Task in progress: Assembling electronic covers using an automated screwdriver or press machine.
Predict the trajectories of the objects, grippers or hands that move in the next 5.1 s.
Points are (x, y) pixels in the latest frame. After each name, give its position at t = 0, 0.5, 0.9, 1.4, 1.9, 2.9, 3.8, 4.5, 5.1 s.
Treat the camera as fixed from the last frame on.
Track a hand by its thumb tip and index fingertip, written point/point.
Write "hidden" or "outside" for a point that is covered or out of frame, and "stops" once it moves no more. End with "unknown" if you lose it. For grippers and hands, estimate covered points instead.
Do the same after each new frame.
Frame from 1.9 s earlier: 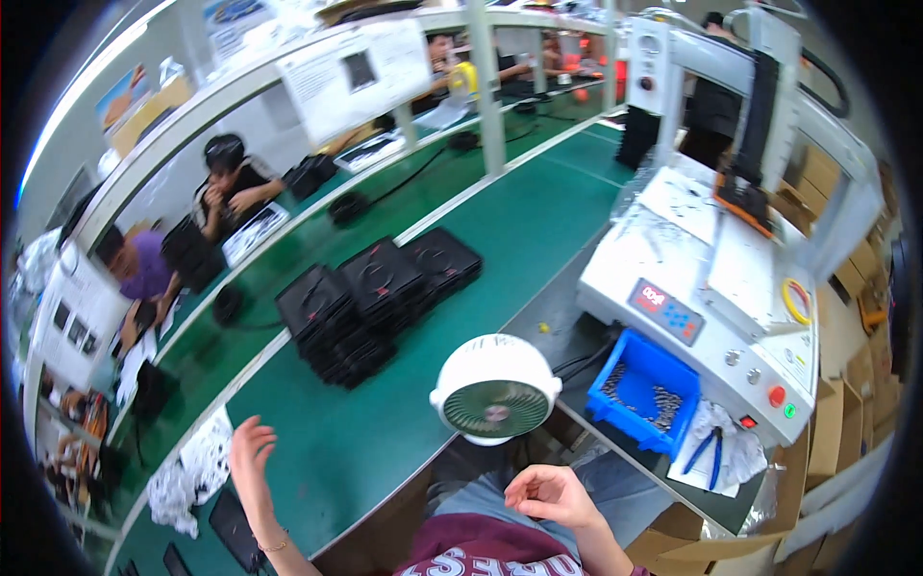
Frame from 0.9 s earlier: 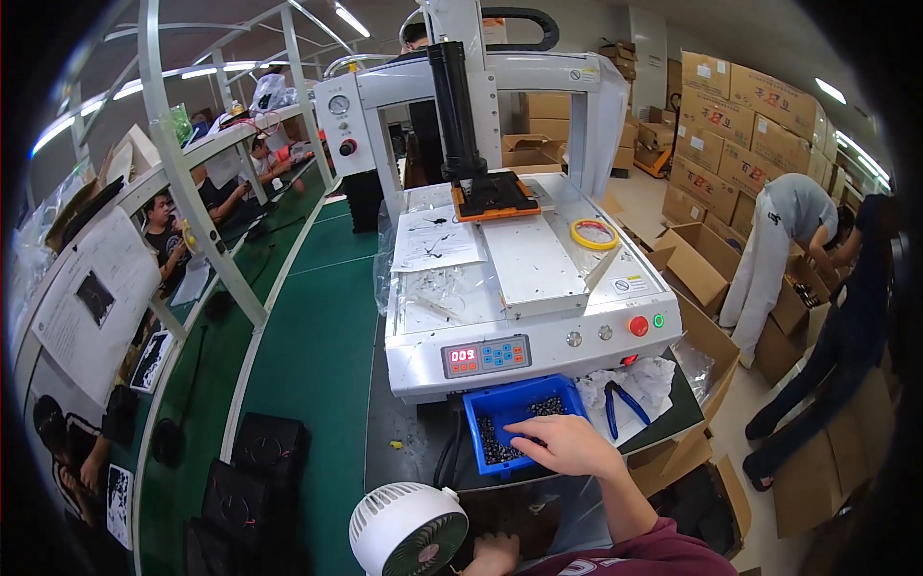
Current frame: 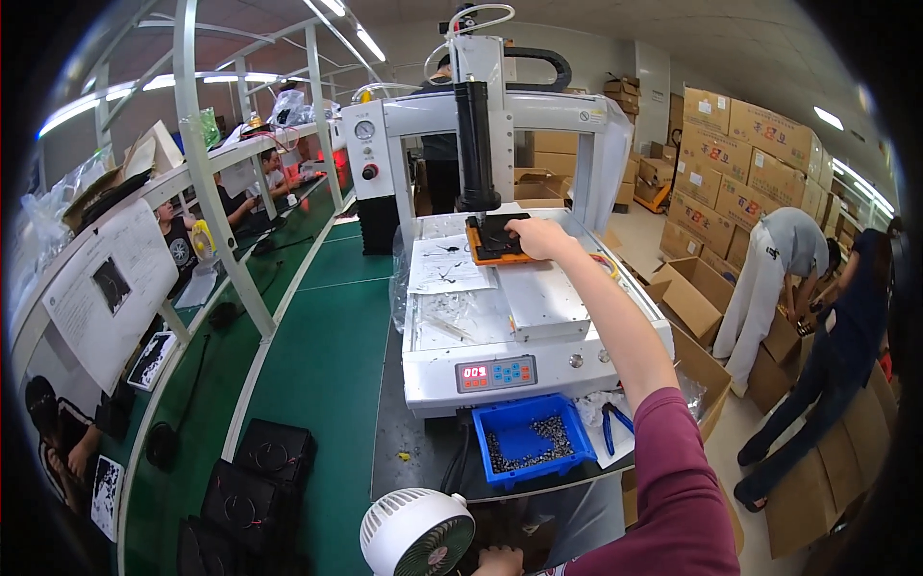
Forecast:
black plastic cover with cable: (500, 235) (500, 235) (500, 235) (524, 245) (509, 248) (403, 495) (385, 495) (371, 490) (371, 495)
left hand: (521, 572)/(511, 558) (520, 570)/(511, 555) (525, 567)/(519, 550) (563, 553)/(575, 521) (517, 558)/(527, 532) (377, 532)/(420, 467) (321, 518)/(410, 449) (342, 543)/(390, 446) (353, 559)/(390, 449)
right hand: (522, 239)/(506, 229) (544, 218)/(534, 210) (554, 224)/(555, 230) (536, 230)/(544, 241) (489, 242)/(527, 231) (456, 546)/(437, 398) (604, 491)/(580, 485) (490, 561)/(471, 552) (483, 544)/(474, 551)

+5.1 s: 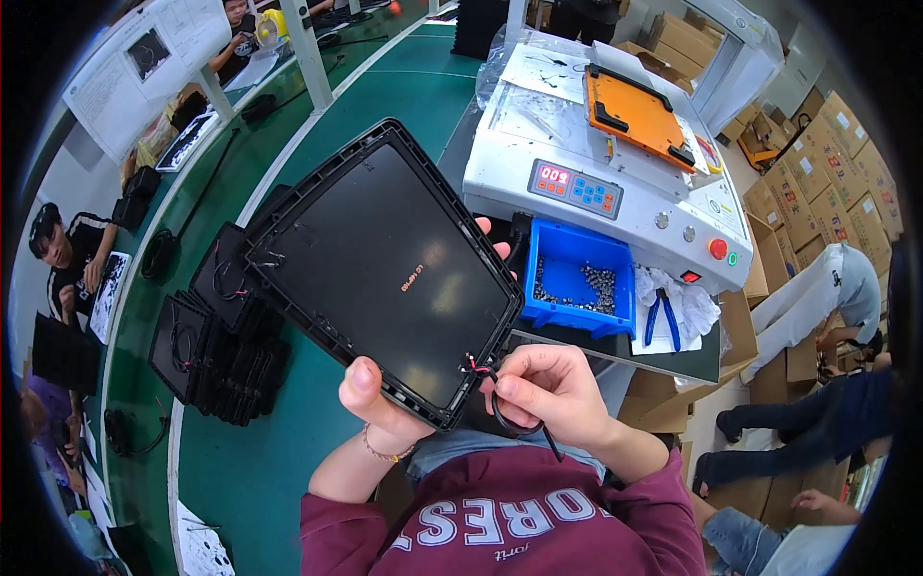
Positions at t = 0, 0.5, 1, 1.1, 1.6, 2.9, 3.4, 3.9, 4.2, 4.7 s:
black plastic cover with cable: (387, 274) (397, 281) (364, 309) (374, 271) hidden (275, 569) (275, 569) hidden hidden hidden
black plastic cover with cable: (274, 209) (274, 209) (274, 209) (274, 209) (274, 209) (274, 209) (274, 209) (277, 212) (293, 216) (282, 222)
left hand: (330, 351)/(436, 212) (388, 358)/(453, 227) (336, 376)/(451, 249) (393, 306)/(433, 244) (342, 350)/(397, 242) outside/(267, 573) (157, 496)/(131, 464) (126, 360)/(126, 306) (157, 315)/(163, 263) (172, 288)/(180, 249)
right hand: (500, 383)/(485, 388) (490, 379)/(484, 376) (460, 387)/(458, 377) (452, 377)/(455, 375) (443, 357)/(442, 355) (567, 342)/(548, 340) (598, 324)/(556, 329) (298, 221)/(318, 194) (294, 232)/(334, 210) (292, 242)/(313, 195)

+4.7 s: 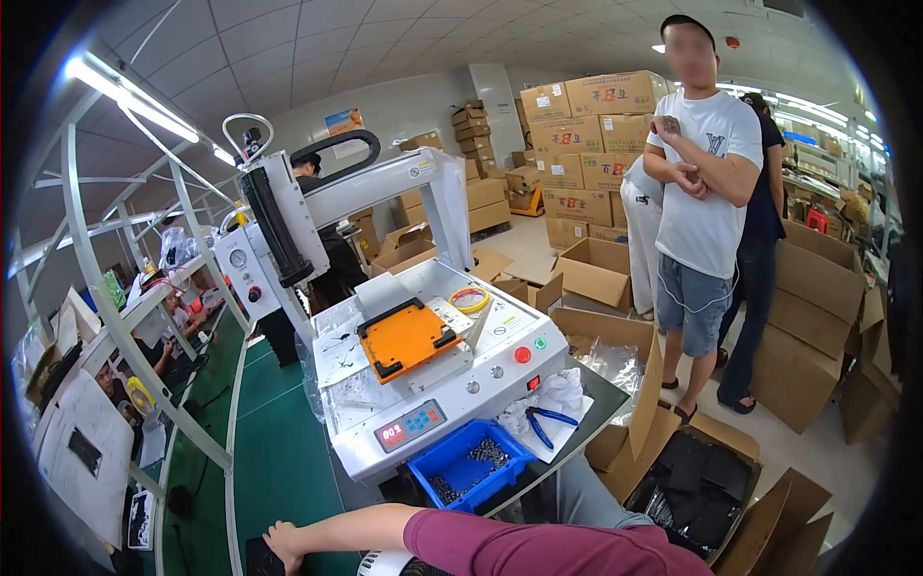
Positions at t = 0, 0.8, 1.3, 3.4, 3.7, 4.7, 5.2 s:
black plastic cover with cable: (268, 556) (398, 320) (405, 329) (412, 298) stops
left hand: outside outside/(251, 565) outside/(262, 561) (567, 570)/(557, 558) outside/(549, 570) outside/(556, 570) outside/(556, 569)
right hand: (286, 566)/(276, 526) (386, 344)/(422, 296) (391, 351)/(427, 317) (490, 291)/(473, 277) (413, 270)/(401, 245) (597, 351)/(595, 351) (589, 363)/(586, 368)

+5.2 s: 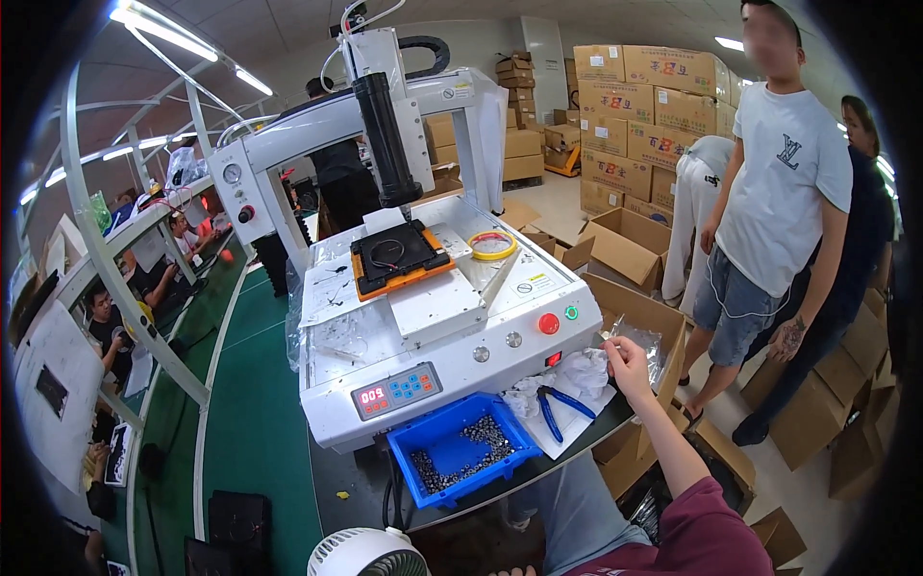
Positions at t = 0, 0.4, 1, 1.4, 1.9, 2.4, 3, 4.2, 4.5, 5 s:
right hand: (606, 344)/(601, 348) (608, 345)/(602, 354) (605, 347)/(603, 360) (605, 345)/(602, 361) (600, 349)/(602, 375) (600, 350)/(602, 373) (609, 346)/(613, 370) (584, 384)/(599, 400) (575, 391)/(596, 403) (575, 390)/(594, 402)

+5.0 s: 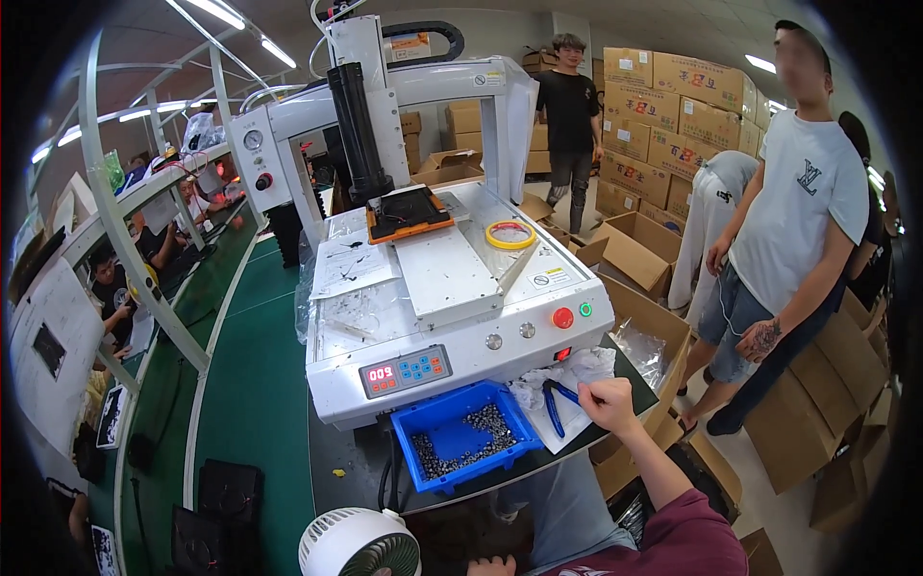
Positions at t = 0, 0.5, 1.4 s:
left hand: outside/(509, 556) outside/(508, 557) (560, 555)/(557, 527)
right hand: (580, 386)/(597, 401) (579, 387)/(596, 401) (567, 324)/(587, 341)

